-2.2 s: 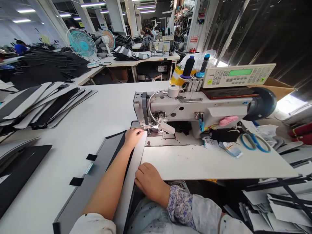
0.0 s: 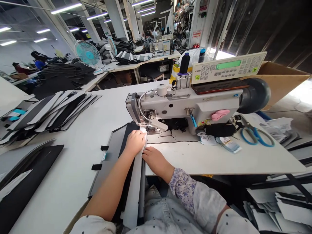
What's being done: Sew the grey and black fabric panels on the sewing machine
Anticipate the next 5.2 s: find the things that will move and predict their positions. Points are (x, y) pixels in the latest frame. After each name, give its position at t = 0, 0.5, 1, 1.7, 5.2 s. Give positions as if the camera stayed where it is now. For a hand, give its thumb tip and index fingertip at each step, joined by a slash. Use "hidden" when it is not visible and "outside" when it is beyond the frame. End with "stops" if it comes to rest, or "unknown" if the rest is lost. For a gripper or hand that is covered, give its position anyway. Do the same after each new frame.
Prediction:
grey and black panel with tabs and grey strip: (118, 166) (121, 151) (125, 139) (129, 124) hidden
left hand: (144, 138)/(146, 134) (143, 141)/(146, 135) (143, 139)/(147, 135) (141, 146)/(145, 142) (37, 180)/(42, 181)
right hand: (146, 157)/(146, 160) (146, 156)/(143, 158) (146, 171)/(144, 172) (146, 149)/(144, 149) unknown

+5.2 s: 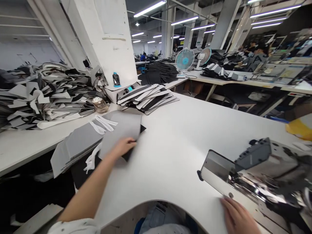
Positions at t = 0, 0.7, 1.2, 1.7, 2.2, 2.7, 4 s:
grey fabric panel: (121, 132) (212, 155) (212, 156) (211, 153) (218, 141) (219, 137) (179, 169)
left hand: (137, 144)/(135, 145) (223, 194)/(229, 188) (224, 199)/(222, 200) (220, 196)/(225, 199) (230, 176)/(231, 176) (228, 171)/(231, 172) (232, 185)/(239, 181)

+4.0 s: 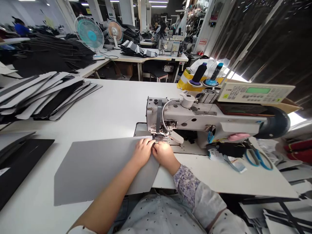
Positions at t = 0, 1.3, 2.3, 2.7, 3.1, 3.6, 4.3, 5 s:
grey fabric panel: (105, 168) (117, 163) (106, 173) (107, 168) (113, 173) (116, 170) (117, 167) (108, 165)
black fabric panel: (22, 166) outside (109, 154) (110, 149) (117, 151) (123, 152) (121, 151) (112, 148)
left hand: (151, 146)/(155, 141) (46, 158)/(31, 154) (120, 164)/(133, 157) (144, 151)/(151, 143) (127, 149)/(128, 142) (74, 150)/(68, 154) (73, 151)/(69, 153) (148, 150)/(152, 142)
right hand: (154, 147)/(155, 150) (153, 149)/(159, 154) (155, 145)/(158, 150) (154, 144)/(156, 147) (138, 175)/(138, 174) (135, 184)/(128, 180) (135, 183)/(130, 178) (158, 144)/(154, 142)

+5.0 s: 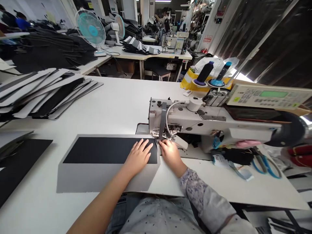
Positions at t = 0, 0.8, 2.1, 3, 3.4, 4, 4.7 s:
grey fabric panel: (107, 169) (112, 151) (107, 174) (108, 166) (112, 155) (113, 157) (137, 186)
black fabric panel: (112, 150) (115, 136) (105, 157) (108, 150) (112, 141) (111, 144) (115, 172)
left hand: (149, 154)/(153, 145) (149, 144)/(155, 142) (150, 148)/(153, 143) (150, 149)/(157, 145) (147, 141)/(154, 141) (147, 139)/(151, 137) (148, 148)/(153, 143)
right hand: (160, 148)/(156, 146) (158, 147)/(155, 146) (157, 143)/(157, 144) (156, 149)/(154, 150) (158, 144)/(156, 143) (178, 141)/(175, 137) (186, 145)/(181, 139)

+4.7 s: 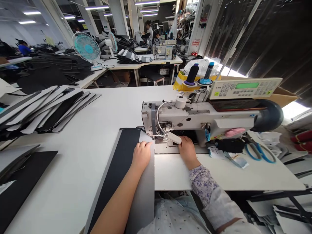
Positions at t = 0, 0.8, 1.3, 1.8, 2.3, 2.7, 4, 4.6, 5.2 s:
grey fabric panel: (139, 185) (142, 174) (140, 178) (142, 175) (142, 175) (142, 168) (141, 160) (142, 152) (141, 164)
black fabric panel: (117, 174) (122, 161) (122, 162) (122, 161) (122, 160) (124, 154) (126, 152) (127, 148) (125, 149)
small black fabric tab: hidden hidden (158, 151) (153, 144) (156, 141) (157, 141) hidden hidden hidden
small white and blue label: hidden hidden hidden hidden hidden hidden hidden (220, 154) (151, 142)
left hand: (147, 148)/(151, 143) (149, 143)/(151, 139) (158, 155)/(159, 147) (149, 147)/(152, 143) (152, 146)/(154, 141) (150, 141)/(151, 141) unknown
right hand: (182, 142)/(178, 137) (176, 143)/(176, 143) (163, 150)/(161, 149) (158, 146)/(154, 146) (161, 143)/(156, 140) (160, 140)/(158, 137) (219, 154)/(218, 151) (219, 154)/(218, 155) (155, 146)/(154, 146)

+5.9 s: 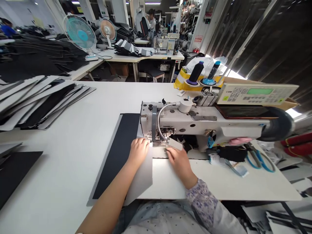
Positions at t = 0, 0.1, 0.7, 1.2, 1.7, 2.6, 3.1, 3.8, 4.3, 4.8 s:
grey fabric panel: (137, 166) (138, 162) (138, 147) (139, 142) (140, 140) (140, 131) (139, 128) (122, 147) (122, 144) (124, 145)
black fabric panel: (119, 151) (120, 148) (122, 144) (121, 142) (121, 142) (126, 128) (126, 125) (111, 157) (112, 152) (114, 152)
small white and blue label: (150, 144) hidden hidden hidden hidden hidden hidden (126, 130) (128, 127) (129, 128)
small black fabric tab: hidden hidden (174, 155) (152, 144) (152, 142) hidden hidden (136, 131) stops
left hand: (148, 144)/(148, 144) (147, 142)/(148, 143) (152, 152)/(155, 147) (146, 149)/(147, 149) (146, 148)/(151, 145) (145, 144)/(146, 143) (144, 140)/(146, 140) (147, 152)/(153, 150) (149, 154)/(153, 148) (149, 165)/(154, 156)
right hand: (168, 152)/(166, 149) (178, 152)/(177, 149) (172, 155)/(171, 151) (156, 148)/(155, 146) (155, 141)/(155, 142) (152, 151)/(150, 148) (152, 148)/(151, 143) (151, 158)/(154, 162) (154, 158)/(156, 163) (155, 161)/(157, 165)

